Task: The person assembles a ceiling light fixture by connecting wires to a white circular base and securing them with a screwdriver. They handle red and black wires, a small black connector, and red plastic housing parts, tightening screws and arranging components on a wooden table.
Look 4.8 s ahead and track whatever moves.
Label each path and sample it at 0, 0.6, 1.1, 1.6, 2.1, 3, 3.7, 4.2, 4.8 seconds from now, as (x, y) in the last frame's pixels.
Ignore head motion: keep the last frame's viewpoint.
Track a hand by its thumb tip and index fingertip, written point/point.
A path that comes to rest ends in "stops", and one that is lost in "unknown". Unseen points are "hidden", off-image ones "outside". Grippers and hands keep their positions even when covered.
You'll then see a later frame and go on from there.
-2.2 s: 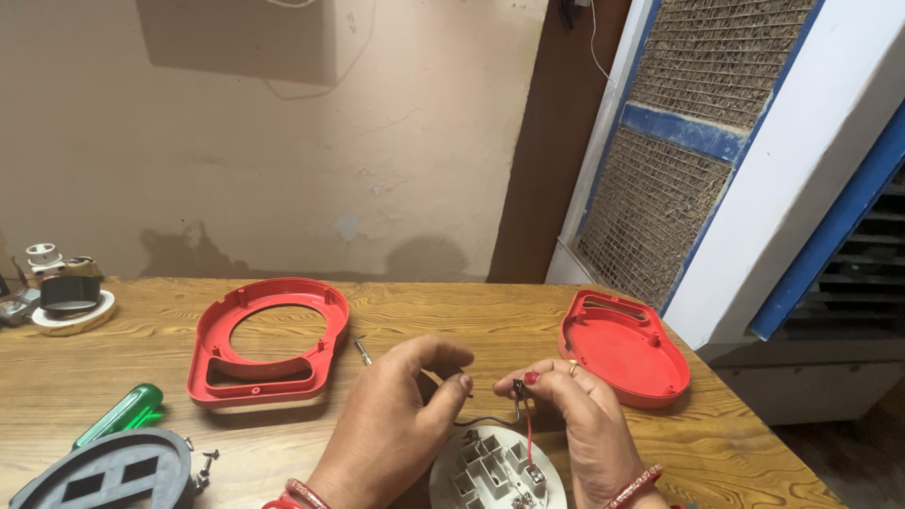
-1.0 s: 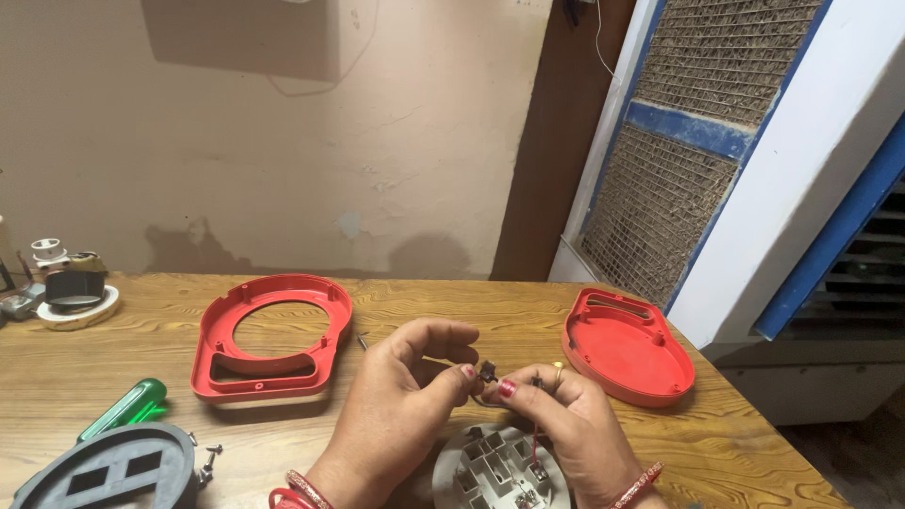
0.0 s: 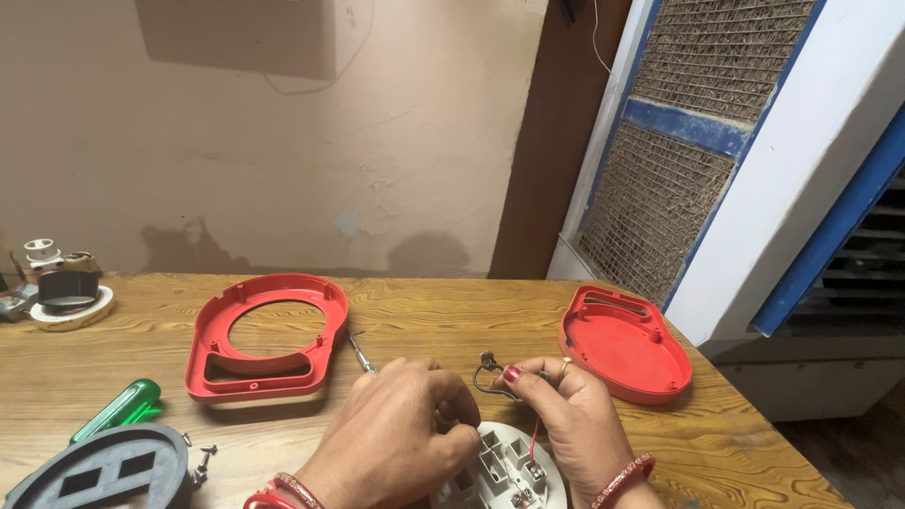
red and black wires with small connectors: (495, 383) (499, 382) (499, 377) (498, 371) (500, 368) (499, 366) (496, 366) (495, 365) (517, 377)
left hand: (459, 437)/(461, 421) (479, 427)/(484, 413) (503, 431)/(514, 410) (517, 450)/(524, 419) (492, 432)/(514, 416) (538, 459)/(517, 431) (519, 430)/(525, 408) (510, 424)/(520, 401) (507, 430)/(508, 407)
right hand: (518, 372)/(510, 377) (516, 377)/(506, 380) (515, 376)/(505, 380) (520, 373)/(510, 377) (522, 371)/(509, 376) (518, 368)/(508, 378) (523, 372)/(509, 376) (519, 373)/(509, 377) (530, 370)/(532, 361)

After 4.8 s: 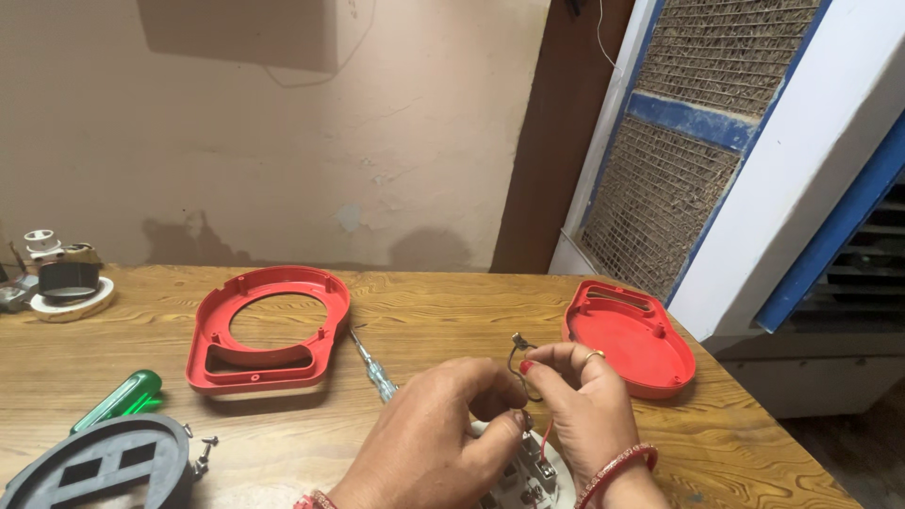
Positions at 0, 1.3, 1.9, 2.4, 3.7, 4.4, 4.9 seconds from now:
red and black wires with small connectors: (520, 370) (519, 385) (522, 380) (522, 373) (502, 370) (512, 390) (456, 508)
left hand: (510, 423)/(512, 400) (515, 428)/(504, 413) (491, 387)/(503, 393) (512, 377)/(504, 389) (483, 358)/(472, 351) (494, 394)/(482, 377) outside/(424, 498)
right hand: (533, 364)/(534, 355) (546, 360)/(528, 374) (563, 352)/(526, 388) (598, 334)/(523, 374) (575, 383)/(522, 382) (550, 447)/(523, 385) (528, 453)/(511, 389)

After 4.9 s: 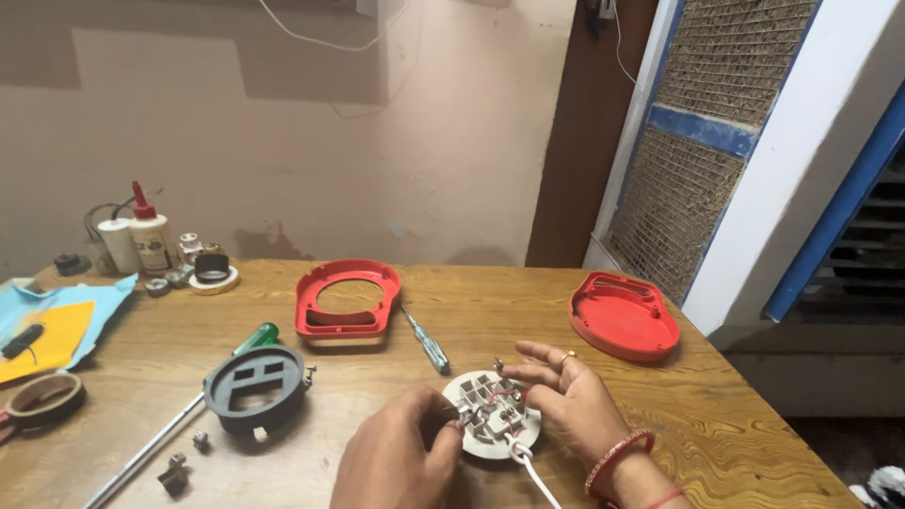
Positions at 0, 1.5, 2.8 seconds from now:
red and black wires with small connectors: (468, 413) (438, 421) (501, 378)
left hand: (460, 422)/(446, 410) (436, 423)/(406, 360) (488, 368)/(480, 351)
right hand: (530, 395)/(520, 349) (514, 375)/(516, 347) (532, 370)/(514, 369)

